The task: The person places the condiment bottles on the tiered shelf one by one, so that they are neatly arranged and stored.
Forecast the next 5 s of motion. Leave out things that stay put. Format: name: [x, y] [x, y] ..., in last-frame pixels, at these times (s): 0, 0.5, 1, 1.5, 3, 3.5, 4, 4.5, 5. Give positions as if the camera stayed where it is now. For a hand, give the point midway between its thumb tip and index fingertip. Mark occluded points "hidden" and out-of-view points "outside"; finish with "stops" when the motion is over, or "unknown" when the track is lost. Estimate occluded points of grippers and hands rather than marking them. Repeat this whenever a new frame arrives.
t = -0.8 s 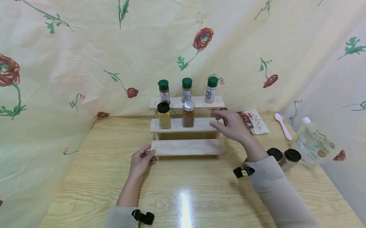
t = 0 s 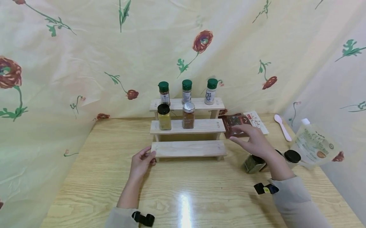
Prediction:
black-capped green herb jar: [253, 165] [253, 165] [253, 165] [255, 162] [240, 135] [233, 123] [220, 118] [214, 115] [214, 116]
right hand: [237, 134] [250, 143] [259, 153] [260, 157] [247, 129] [239, 115] [225, 110] [218, 107] [223, 108]

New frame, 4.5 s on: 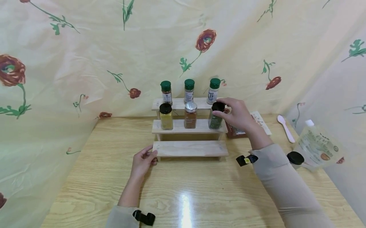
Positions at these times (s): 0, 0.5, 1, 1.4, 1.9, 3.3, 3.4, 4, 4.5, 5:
black-capped orange-red spice jar: [269, 163] [269, 163] [269, 163] [269, 163] [269, 163] [269, 162] [268, 160] [255, 150] [241, 144] [225, 142]
right hand: [220, 107] [226, 108] [237, 120] [247, 128] [260, 137] [276, 156] [274, 155] [262, 144] [248, 138] [232, 136]

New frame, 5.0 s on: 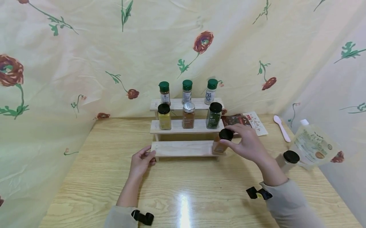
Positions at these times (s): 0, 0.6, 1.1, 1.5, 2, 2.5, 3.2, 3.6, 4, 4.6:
black-capped orange-red spice jar: [222, 141] [205, 141] [194, 140] [186, 140] [177, 141] stops
right hand: [229, 135] [209, 136] [197, 136] [188, 135] [179, 135] [189, 137] [214, 140] [232, 141] [250, 142] [273, 146]

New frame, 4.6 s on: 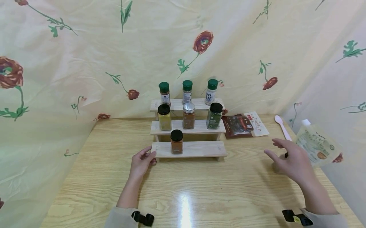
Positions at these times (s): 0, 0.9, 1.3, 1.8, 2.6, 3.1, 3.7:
black-capped beige spice jar: [279, 167] [287, 163] [286, 163] [275, 159] [250, 146] [235, 142] [214, 142]
right hand: [274, 146] [293, 157] [293, 155] [281, 152] [255, 139] [241, 135] [219, 135]

